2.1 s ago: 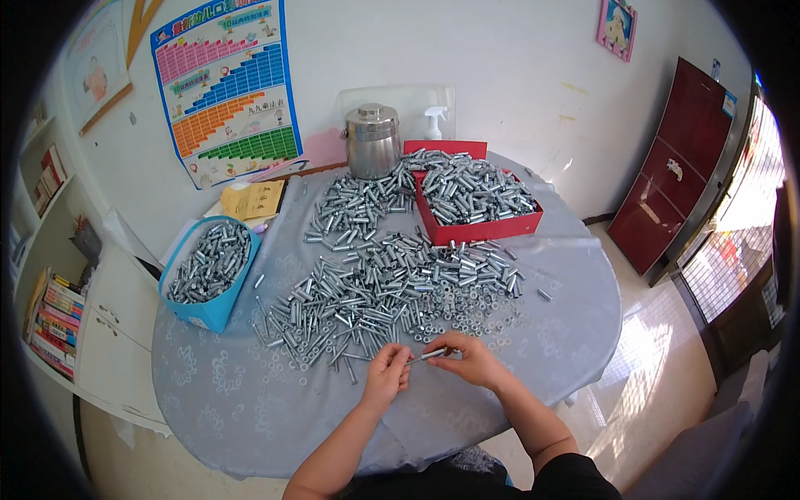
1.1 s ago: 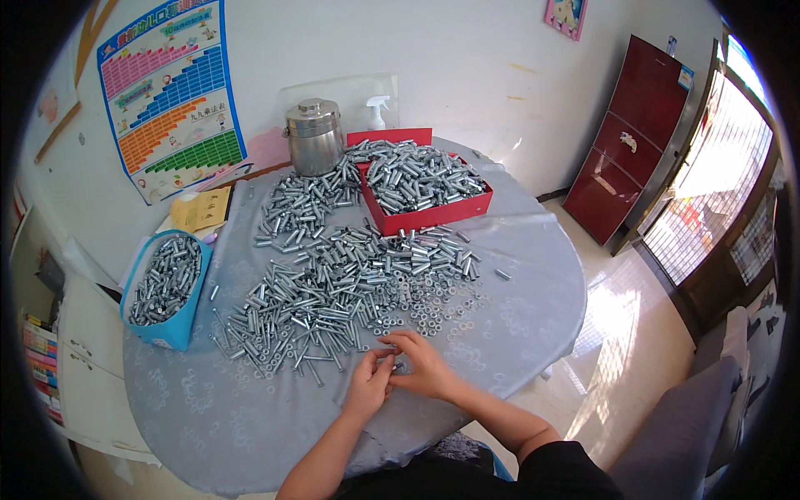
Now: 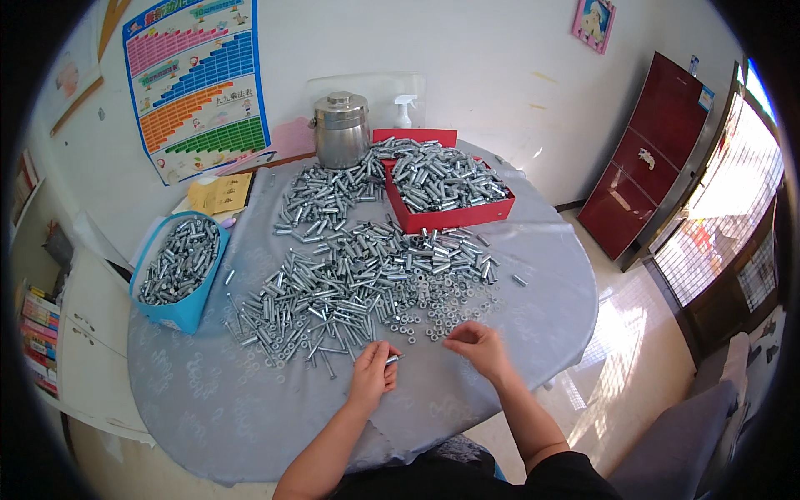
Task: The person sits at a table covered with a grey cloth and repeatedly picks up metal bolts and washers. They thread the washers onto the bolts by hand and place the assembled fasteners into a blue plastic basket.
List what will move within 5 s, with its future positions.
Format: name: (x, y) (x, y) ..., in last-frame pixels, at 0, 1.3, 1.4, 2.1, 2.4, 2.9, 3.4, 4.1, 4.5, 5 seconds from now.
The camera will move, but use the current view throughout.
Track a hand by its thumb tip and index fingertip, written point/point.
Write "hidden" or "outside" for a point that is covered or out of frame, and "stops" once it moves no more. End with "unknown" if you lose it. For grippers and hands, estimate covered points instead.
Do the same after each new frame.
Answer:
silver metal sleeve: (390, 360) (402, 347) (402, 347) (406, 350) (408, 350) (391, 344) (389, 343) (390, 342) (388, 341) (383, 338)
threaded steel bolt: (388, 361) (400, 348) (400, 348) (405, 351) (406, 352) (390, 346) (389, 343) (388, 343) (385, 342) (382, 339)
flat metal washer: (444, 341) (410, 344) (410, 343) hidden hidden hidden hidden hidden hidden hidden
small lock washer: hidden (475, 316) (474, 316) (424, 341) (423, 340) hidden hidden hidden hidden hidden
steel hex nut: hidden hidden hidden hidden hidden (439, 336) (411, 331) (405, 334) (402, 335) (395, 331)
left hand: (385, 343)/(396, 355) (392, 349)/(401, 346) (392, 349)/(401, 346) (395, 349)/(403, 349) (395, 350)/(404, 352) (380, 343)/(389, 345) (376, 341)/(387, 346) (379, 343)/(386, 345) (376, 342)/(383, 345) (371, 340)/(379, 343)
right hand: (446, 345)/(449, 340) (477, 322)/(477, 313) (476, 322)/(477, 313) (430, 343)/(429, 339) (427, 341)/(424, 340) (424, 338)/(426, 332) (415, 337)/(416, 327) (410, 331)/(409, 332) stops

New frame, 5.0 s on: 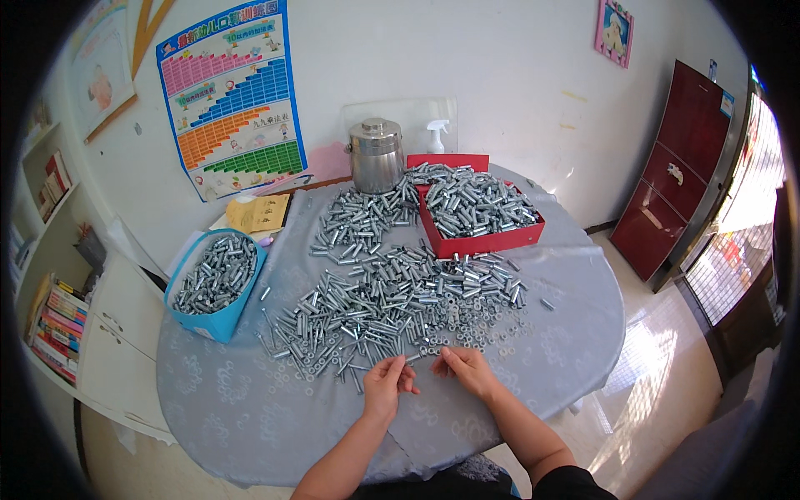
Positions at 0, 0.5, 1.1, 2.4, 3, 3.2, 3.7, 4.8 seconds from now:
silver metal sleeve: (411, 357) (376, 345) hidden hidden hidden hidden hidden hidden
silver metal sleeve: (546, 304) (546, 304) (546, 304) (543, 303) (433, 371) (433, 374) (427, 381) (422, 387)
threaded steel bolt: (410, 359) (375, 346) (245, 278) hidden hidden hidden hidden hidden
threaded steel bolt: hidden hidden hidden (399, 352) (418, 376) (419, 378) (422, 381) (421, 389)
left hand: (400, 359)/(407, 362) (365, 347)/(372, 347) (259, 290)/(253, 277) (395, 353)/(402, 353) (418, 373)/(422, 379) (420, 373)/(425, 375) (424, 379)/(424, 379) (420, 378)/(422, 385)
right hand: (443, 350)/(432, 356) (442, 348)/(430, 362) (462, 334)/(449, 344) (542, 311)/(547, 300) (439, 375)/(439, 360) (437, 381)/(438, 368) (436, 391)/(435, 374) (438, 384)/(439, 381)

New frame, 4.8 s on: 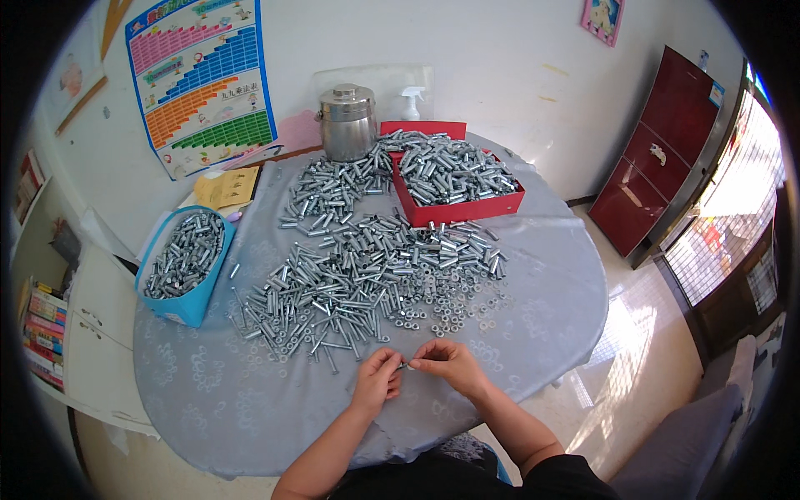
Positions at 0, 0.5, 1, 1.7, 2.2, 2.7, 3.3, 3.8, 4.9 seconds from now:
silver metal sleeve: (400, 365) (398, 365) (402, 349) (407, 353) (405, 352) (402, 347) (404, 349) (403, 348) hidden
threaded steel bolt: (399, 366) (398, 366) (404, 349) (408, 354) (407, 353) (403, 348) (406, 350) (405, 349) (201, 245)
flat metal washer: (410, 365) (407, 363) (413, 345) (417, 348) hidden hidden hidden hidden hidden
small lock washer: hidden hidden (443, 320) (429, 339) (418, 346) (413, 342) hidden hidden hidden
steel hex nut: hidden hidden hidden hidden hidden (440, 334) (422, 340) (420, 343) hidden
left hand: (397, 355)/(399, 362) (396, 354)/(398, 359) (394, 353)/(400, 352) (398, 354)/(403, 354) (396, 352)/(402, 356) (393, 351)/(399, 354) (394, 351)/(401, 356) (395, 352)/(400, 356) (203, 252)/(202, 249)
right hand: (417, 361)/(417, 358) (410, 366)/(409, 357) (446, 328)/(446, 321) (434, 342)/(433, 338) (428, 352)/(425, 346) (443, 341)/(449, 331) (430, 345)/(426, 334) (431, 338)/(426, 345) (447, 321)/(434, 339)

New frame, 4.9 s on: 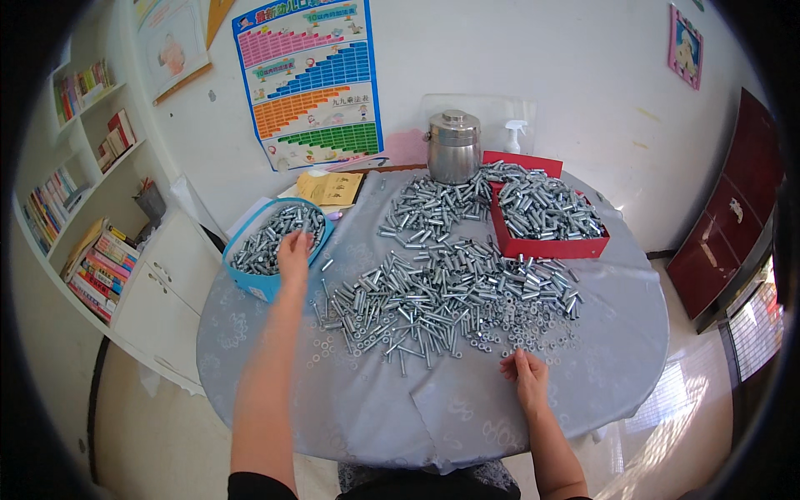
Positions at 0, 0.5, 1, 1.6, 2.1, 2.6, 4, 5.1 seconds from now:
silver metal sleeve: hidden hidden hidden (571, 307) (486, 375) (471, 382) (461, 378) (456, 374)
threaded steel bolt: hidden hidden (407, 344) (449, 356) (461, 372) (461, 381) (459, 378) (456, 374)
left hand: (302, 240)/(301, 238) (411, 349)/(414, 343) (407, 347)/(405, 343) (451, 358)/(449, 353) (454, 368)/(454, 370) (460, 376)/(460, 380) (454, 368)/(462, 376) (449, 363)/(457, 372)
right hand: (518, 349)/(502, 364) (521, 352)/(505, 365) (549, 333)/(554, 325) (563, 314)/(571, 304) (491, 382)/(489, 370) (472, 384)/(474, 369) (477, 381)/(478, 371) (575, 345)/(578, 343)

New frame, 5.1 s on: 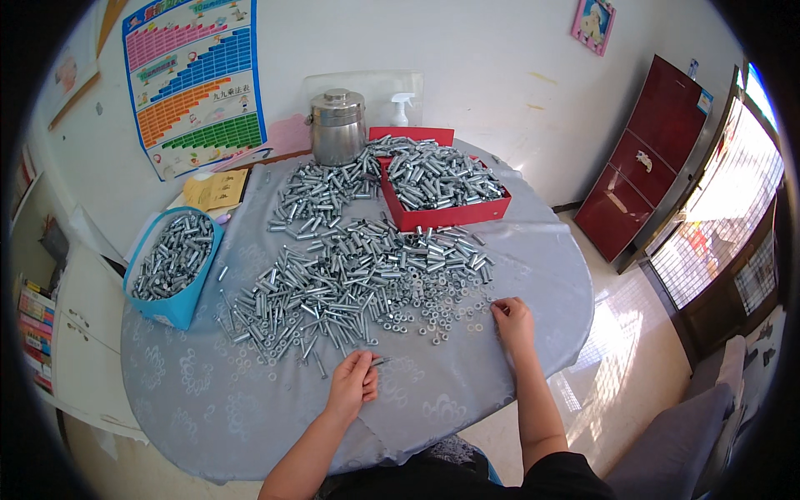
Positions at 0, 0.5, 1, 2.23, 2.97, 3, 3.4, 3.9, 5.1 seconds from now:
silver metal sleeve: (378, 362) (378, 363) (381, 364) (380, 364) (377, 362) (375, 362) (370, 359) (345, 346) hidden
threaded steel bolt: (378, 362) (378, 363) (380, 364) (379, 364) (375, 362) (375, 362) (369, 359) (343, 346) hidden
small lock washer: (491, 304) (397, 359) (391, 363) hidden hidden hidden hidden hidden hidden
left hand: (367, 353)/(378, 361) (369, 355)/(379, 361) (372, 356)/(383, 362) (370, 355)/(379, 362) (366, 353)/(377, 361) (365, 353)/(376, 361) (359, 351)/(372, 358) (330, 339)/(344, 344) (317, 322)/(313, 317)
right hand: (494, 308)/(497, 305) (405, 363)/(406, 356) (400, 371)/(397, 355) (400, 366)/(397, 354) (400, 357)/(394, 355) (400, 356)/(394, 355) (401, 360)/(392, 352) (406, 351)/(400, 364) (423, 335)/(416, 343)

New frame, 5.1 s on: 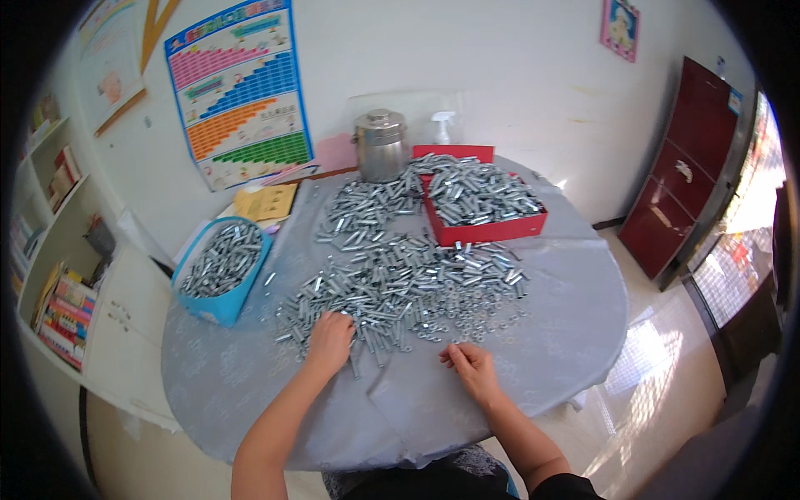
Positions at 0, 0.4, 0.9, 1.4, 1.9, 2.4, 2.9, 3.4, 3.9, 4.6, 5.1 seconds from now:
silver metal sleeve: hidden hidden (532, 286) (448, 342) (428, 364) (427, 377) (420, 373) stops
threaded steel bolt: hidden (351, 340) (405, 352) (419, 358) (411, 367) (419, 376) stops
flat metal washer: hidden hidden hidden hidden hidden hidden (501, 340) (482, 345) (430, 369) hidden hidden
small lock washer: hidden hidden hidden hidden hidden hidden hidden hidden hidden (513, 324) (462, 352)
left hand: (354, 329)/(350, 324) (360, 341)/(356, 339) (409, 353)/(406, 352) (410, 362)/(412, 364) (406, 358)/(413, 361) (417, 365)/(423, 372) (413, 363)/(418, 371) stops
right hand: (454, 346)/(446, 353) (524, 292)/(527, 283) (525, 293)/(529, 283) (452, 347)/(452, 330) (432, 370)/(437, 357) (422, 382)/(425, 370) (504, 343)/(511, 339) (485, 351)/(492, 347) (435, 374)/(438, 365) (515, 329)/(521, 323) (465, 354)/(466, 351)

